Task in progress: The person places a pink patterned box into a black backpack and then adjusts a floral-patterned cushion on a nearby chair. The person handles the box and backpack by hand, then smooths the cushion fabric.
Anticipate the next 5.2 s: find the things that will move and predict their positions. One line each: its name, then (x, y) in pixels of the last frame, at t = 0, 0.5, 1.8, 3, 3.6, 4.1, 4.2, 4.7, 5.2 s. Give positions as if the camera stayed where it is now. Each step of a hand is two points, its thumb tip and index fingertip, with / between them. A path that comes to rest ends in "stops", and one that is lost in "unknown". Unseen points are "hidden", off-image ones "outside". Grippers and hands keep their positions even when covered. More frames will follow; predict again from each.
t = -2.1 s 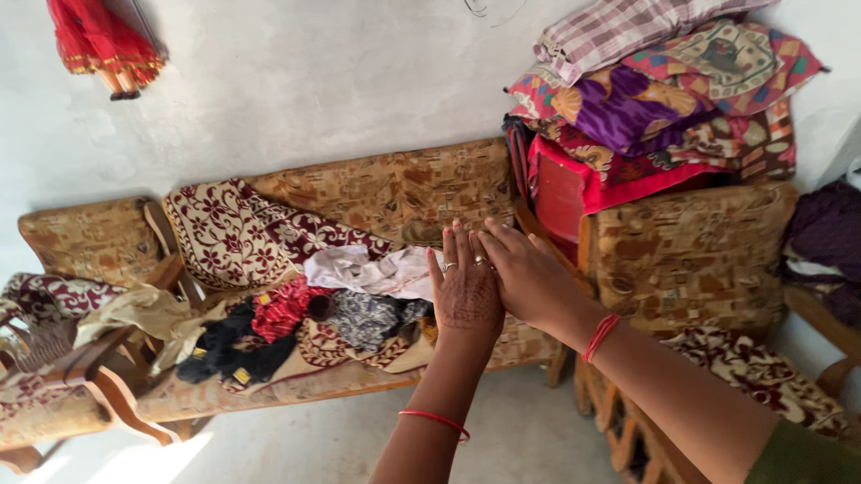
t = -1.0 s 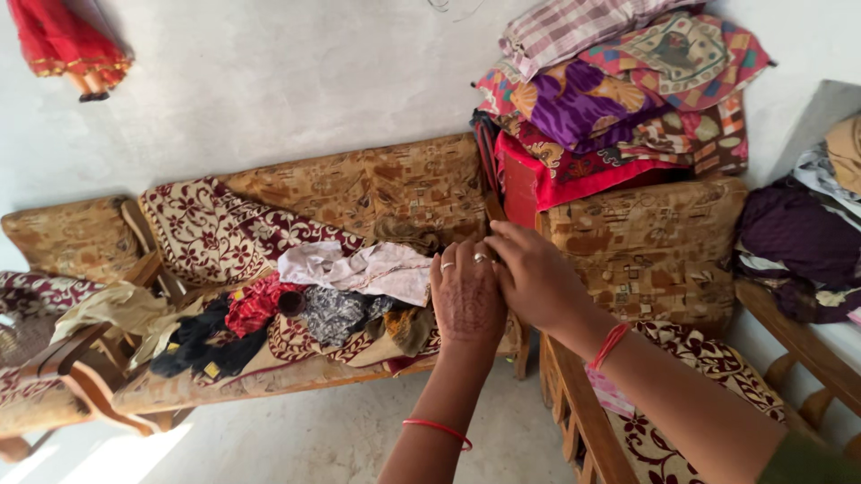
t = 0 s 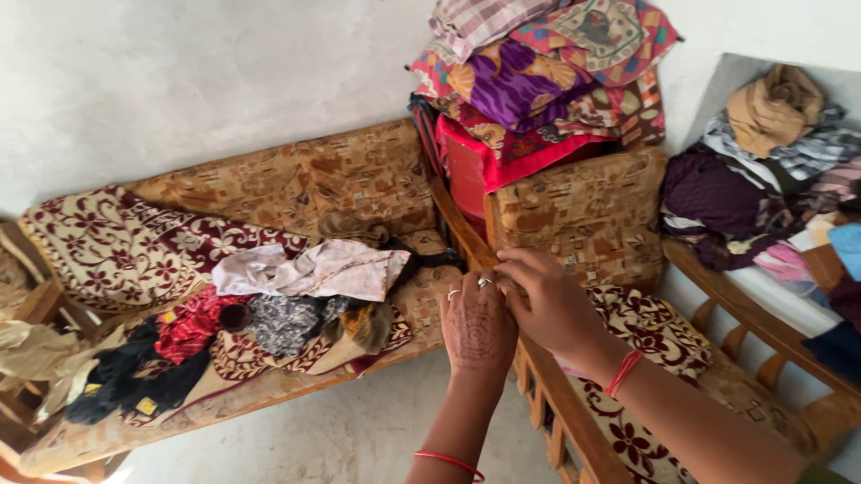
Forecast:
left hand: (502, 296)/(492, 273) (591, 279)/(579, 258) (557, 235)/(547, 222) (529, 237)/(516, 214) (577, 227)/(566, 207) (583, 240)/(566, 217) (584, 243)/(566, 221) (612, 245)/(592, 225) (611, 280)/(599, 279)
right hand: (504, 286)/(499, 267) (601, 271)/(592, 251) (562, 223)/(553, 208) (533, 225)/(524, 205) (584, 217)/(576, 197) (591, 231)/(572, 209) (594, 235)/(577, 216) (614, 229)/(601, 220) (621, 256)/(613, 251)

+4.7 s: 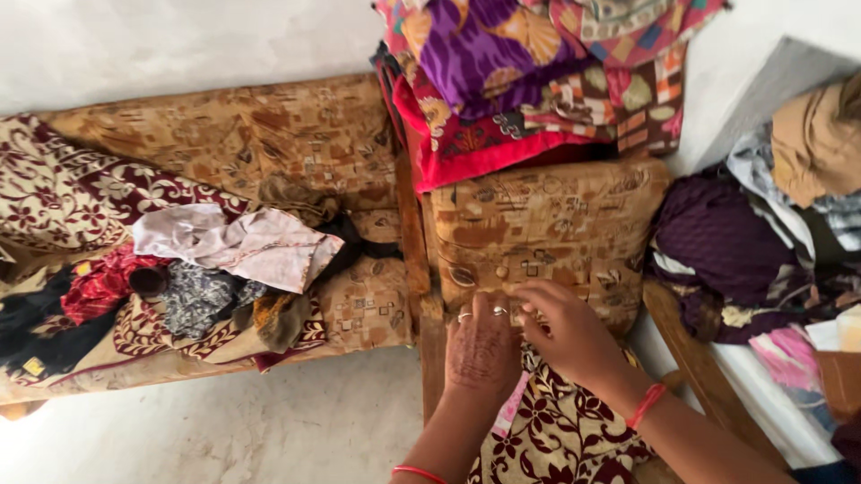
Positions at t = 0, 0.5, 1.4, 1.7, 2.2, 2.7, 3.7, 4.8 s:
pink patterned notebook-like box: (509, 403) (509, 403) (509, 403) (509, 403) (487, 373) (491, 373) (495, 355) (488, 331)
left hand: (517, 338)/(500, 297) (539, 355)/(527, 348) (506, 384)/(495, 380) (493, 386)/(472, 379) (486, 389)/(466, 385) (488, 397)/(469, 389) (478, 371)/(459, 374) (456, 343)/(455, 333)
right hand: (523, 317)/(514, 293) (560, 328)/(555, 316) (548, 371)/(544, 368) (529, 389)/(526, 390) (510, 397)/(508, 398) (503, 393)/(501, 392) (507, 364)/(505, 365) (517, 346)/(515, 343)

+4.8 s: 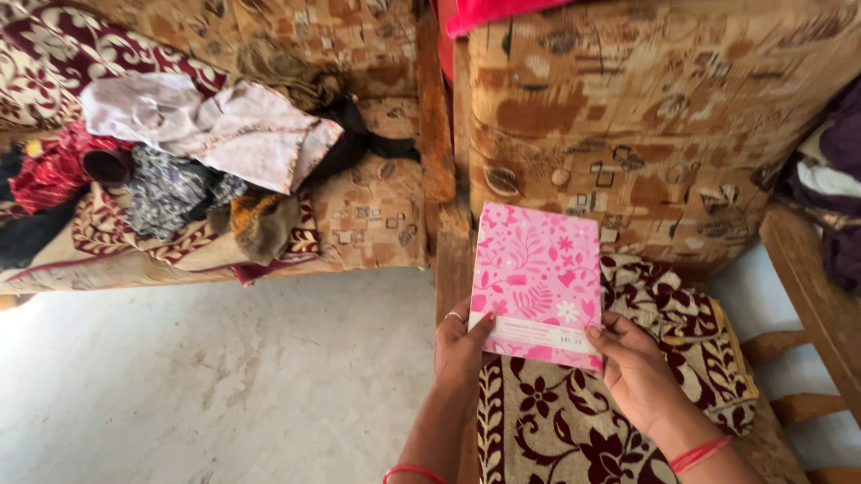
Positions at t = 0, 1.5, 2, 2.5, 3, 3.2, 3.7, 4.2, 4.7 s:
pink patterned notebook-like box: (537, 285) (253, 178) (252, 92) (208, 51) outside outside outside outside outside
left hand: (493, 317)/(492, 297) (197, 216)/(216, 196) (207, 128)/(220, 114) (153, 72)/(179, 76) outside/(146, 7) outside outside outside outside
right hand: (594, 328)/(589, 320) (318, 200)/(348, 163) (306, 102)/(334, 73) (259, 54)/(289, 32) outside outside outside outside outside

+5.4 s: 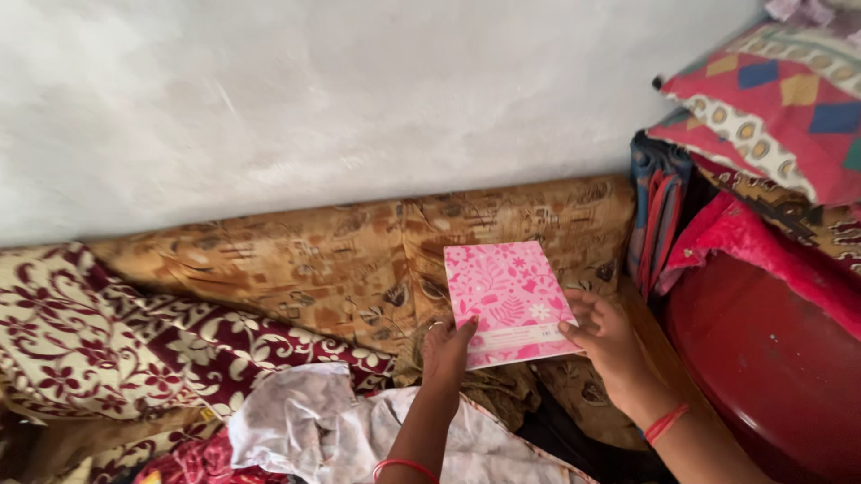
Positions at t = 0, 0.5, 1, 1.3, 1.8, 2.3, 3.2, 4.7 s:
pink patterned notebook-like box: (509, 302) (506, 330) (453, 347) (411, 361) (371, 394) (373, 401) (371, 390) (371, 390)
olive-brown patterned cloth: (484, 386) (484, 386) (484, 386) (484, 386) (484, 386) (484, 386) (462, 368) (394, 389)
white pale-floral garment: (370, 433) (370, 433) (370, 433) (370, 433) (370, 433) (370, 433) (370, 433) (352, 434)
left hand: (475, 319)/(475, 318) (482, 348)/(477, 344) (429, 379)/(422, 369) (386, 389)/(378, 377) (347, 424)/(337, 412) (357, 422)/(340, 412) (461, 463)/(432, 408) (357, 439)/(347, 423)
right hand: (561, 327)/(562, 300) (549, 349)/(551, 327) (492, 362)/(492, 342) (449, 387)/(443, 372) (404, 421)/(393, 407) (396, 435)/(394, 421) (472, 417)/(475, 407) (433, 446)/(437, 424)

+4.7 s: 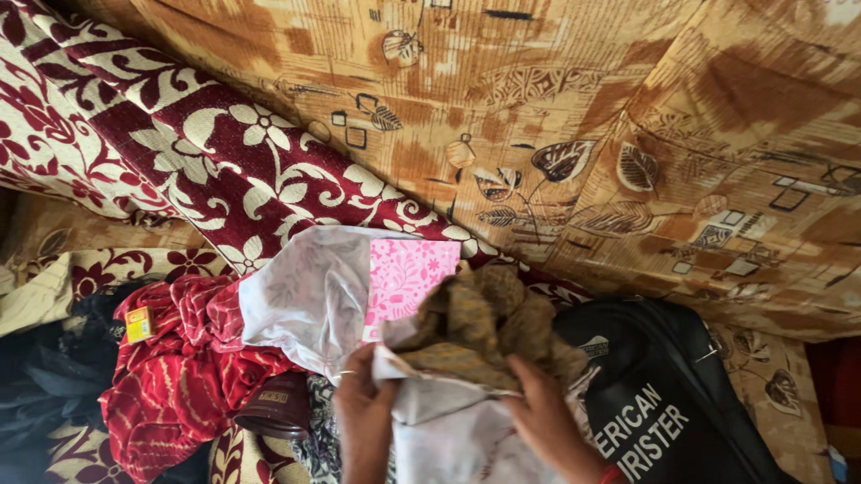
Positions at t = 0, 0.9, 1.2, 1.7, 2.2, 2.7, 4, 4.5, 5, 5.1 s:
black American Tourister backpack: (652, 410) (652, 410) (671, 429) (640, 415) (639, 421) (656, 445) (816, 393) (793, 366) (779, 365) (791, 369)
olive-brown patterned cloth: (482, 329) (465, 350) (473, 359) stops
white pale-floral garment: (390, 370) (344, 346) stops
left hand: (396, 377)/(380, 346) (542, 368)/(529, 332) (615, 357)/(607, 322) (568, 379)/(549, 346) (566, 377)/(569, 357) (567, 365)/(526, 354) (795, 418)/(731, 333) (749, 406)/(684, 322) (764, 412)/(697, 326) (763, 416)/(697, 330)
right hand: (508, 396)/(513, 360) (573, 401)/(567, 386) (637, 351)/(636, 330) (640, 351)/(627, 313) (638, 357)/(626, 310) (689, 396)/(681, 365) outside outside outside outside

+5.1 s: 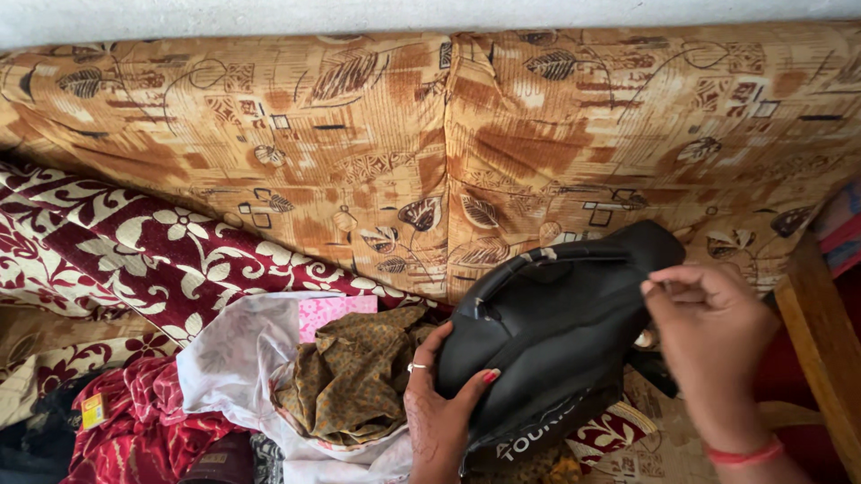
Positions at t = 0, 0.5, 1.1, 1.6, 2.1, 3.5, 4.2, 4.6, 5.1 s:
pink patterned notebook-like box: (330, 315) (330, 315) (330, 315) (330, 315) (330, 315) (344, 342) (326, 315) (366, 271) (430, 217)
black American Tourister backpack: (554, 344) (561, 346) (560, 343) (568, 333) (528, 329) stops
left hand: (495, 375)/(452, 325) (463, 366)/(451, 337) (451, 369)/(453, 341) (487, 385)/(462, 349) (414, 362)/(399, 338) (335, 369)/(316, 364) (309, 348)/(291, 329) (355, 319)/(307, 296) (489, 335)/(445, 267)
right hand: (648, 286)/(656, 280) (523, 363)/(519, 357) (457, 426)/(461, 417) (324, 308)/(330, 308) (359, 304)/(360, 304) (381, 329)/(397, 312) (371, 293)/(348, 287) (445, 239)/(426, 225) (527, 183)/(523, 168)

